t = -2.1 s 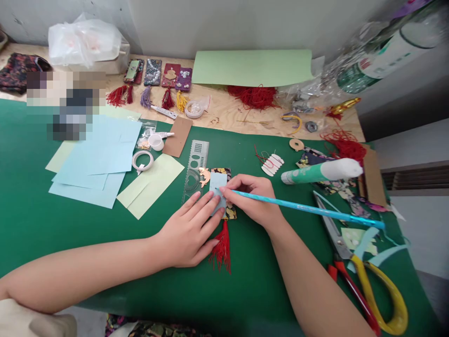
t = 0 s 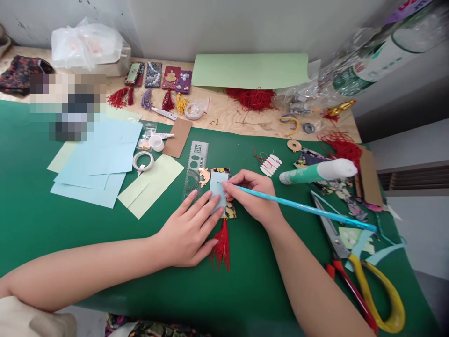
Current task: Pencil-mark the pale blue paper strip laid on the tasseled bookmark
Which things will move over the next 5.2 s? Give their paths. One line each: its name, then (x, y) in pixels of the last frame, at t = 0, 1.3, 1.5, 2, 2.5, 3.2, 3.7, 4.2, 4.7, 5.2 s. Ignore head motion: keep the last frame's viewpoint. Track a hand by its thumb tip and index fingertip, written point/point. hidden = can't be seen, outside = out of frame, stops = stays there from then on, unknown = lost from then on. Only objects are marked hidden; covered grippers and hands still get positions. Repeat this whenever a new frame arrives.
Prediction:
long blue pencil: (286, 201) (302, 197) (286, 200) (287, 185) (285, 183) (282, 182) (327, 222) (281, 212) (275, 210) (275, 212)
right hand: (217, 185)/(230, 188) (223, 190)/(235, 190) (217, 193)/(224, 190) (218, 185)/(224, 186) (214, 191)/(225, 191) (216, 188)/(225, 191) (283, 180)/(258, 191) (261, 205)/(261, 195) (255, 205)/(251, 204) (251, 203)/(249, 205)

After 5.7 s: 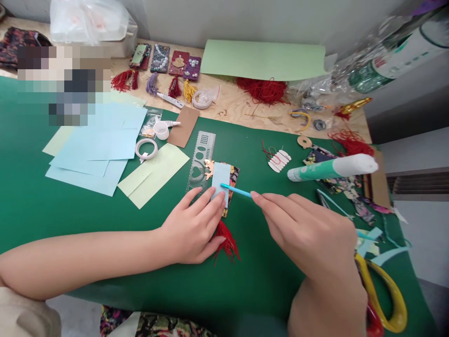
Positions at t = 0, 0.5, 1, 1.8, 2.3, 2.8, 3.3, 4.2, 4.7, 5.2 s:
long blue pencil: (286, 208) (285, 206) (286, 202) (289, 184) (303, 185) (299, 184) stops
right hand: (260, 199)/(258, 201) (260, 196)/(257, 197) (264, 194)/(261, 193) (235, 171)/(248, 175) (226, 180)/(236, 184) (223, 179)/(236, 183) (223, 181)/(236, 184) stops

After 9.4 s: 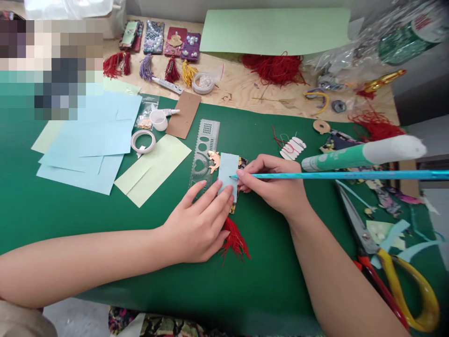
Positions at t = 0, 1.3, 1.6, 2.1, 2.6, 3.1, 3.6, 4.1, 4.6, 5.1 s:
long blue pencil: (317, 175) (316, 175) (317, 174) (322, 170) (325, 166) (325, 161) (319, 162) (319, 163) stops
right hand: (231, 173)/(247, 180) (233, 173)/(249, 181) (234, 174)/(249, 181) (240, 163)/(253, 170) (243, 165)/(255, 166) (243, 162)/(254, 167) (235, 170)/(247, 176) (232, 172)/(248, 176) (231, 173)/(245, 177) (230, 172)/(243, 178)

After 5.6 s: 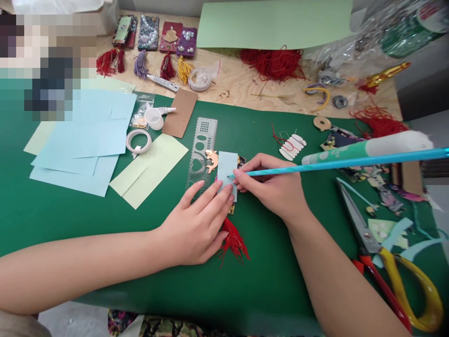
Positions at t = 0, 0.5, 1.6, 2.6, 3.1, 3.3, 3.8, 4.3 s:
long blue pencil: (318, 166) (318, 166) (317, 165) (340, 162) (341, 163) (338, 165) (336, 159) (338, 159)
small pale blue paper strip: (227, 174) (227, 174) (227, 174) (231, 182) stops
floral bookmark with red tassel: (234, 191) (234, 191) (234, 191) (224, 184) stops
left hand: (228, 229)/(233, 196) (228, 230)/(232, 196) (228, 230)/(233, 198) (226, 231)/(233, 211) (229, 232)/(233, 204) (227, 232)/(232, 204) unknown
right hand: (229, 173)/(242, 178) (230, 172)/(242, 178) (233, 170)/(244, 178) (241, 158)/(253, 162) (241, 158)/(252, 163) (240, 160)/(251, 166) (229, 169)/(246, 174) (232, 169)/(249, 173)

